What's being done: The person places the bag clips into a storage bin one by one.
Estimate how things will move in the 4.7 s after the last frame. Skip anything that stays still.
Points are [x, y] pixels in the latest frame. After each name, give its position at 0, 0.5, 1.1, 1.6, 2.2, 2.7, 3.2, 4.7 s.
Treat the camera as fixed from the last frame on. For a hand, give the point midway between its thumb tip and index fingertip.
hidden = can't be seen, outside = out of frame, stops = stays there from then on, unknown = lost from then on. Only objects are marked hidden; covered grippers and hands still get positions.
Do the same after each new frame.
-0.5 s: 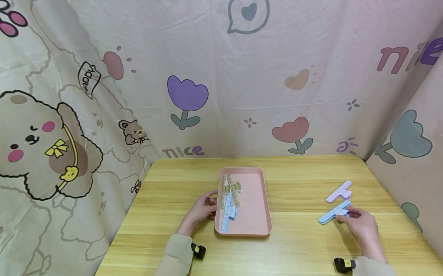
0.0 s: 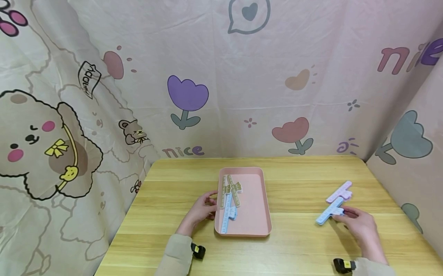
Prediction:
light blue bag clip: [331, 210] [315, 201] [284, 193] [270, 187] [257, 184] [251, 182] [248, 185] [246, 190]
right hand: [337, 213] [320, 205] [288, 195] [273, 189] [260, 184] [252, 182] [250, 184] [247, 181]

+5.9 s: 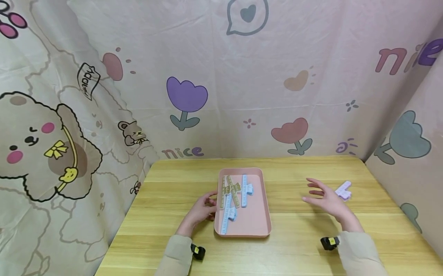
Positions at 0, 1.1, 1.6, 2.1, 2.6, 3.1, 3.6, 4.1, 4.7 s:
lilac bag clip: [341, 190] [341, 190] [341, 190] [339, 192] [338, 191] [337, 191] [323, 186] [303, 181] [280, 187]
right hand: [303, 189] [351, 193] [347, 195] [346, 196] [344, 196] [343, 195] [328, 189] [307, 184] [284, 188]

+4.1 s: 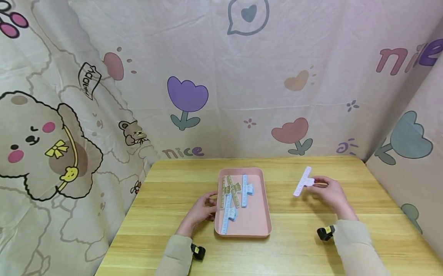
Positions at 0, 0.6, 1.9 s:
lilac bag clip: [303, 181] [281, 187] [256, 205]
right hand: [308, 184] [284, 188] [256, 207]

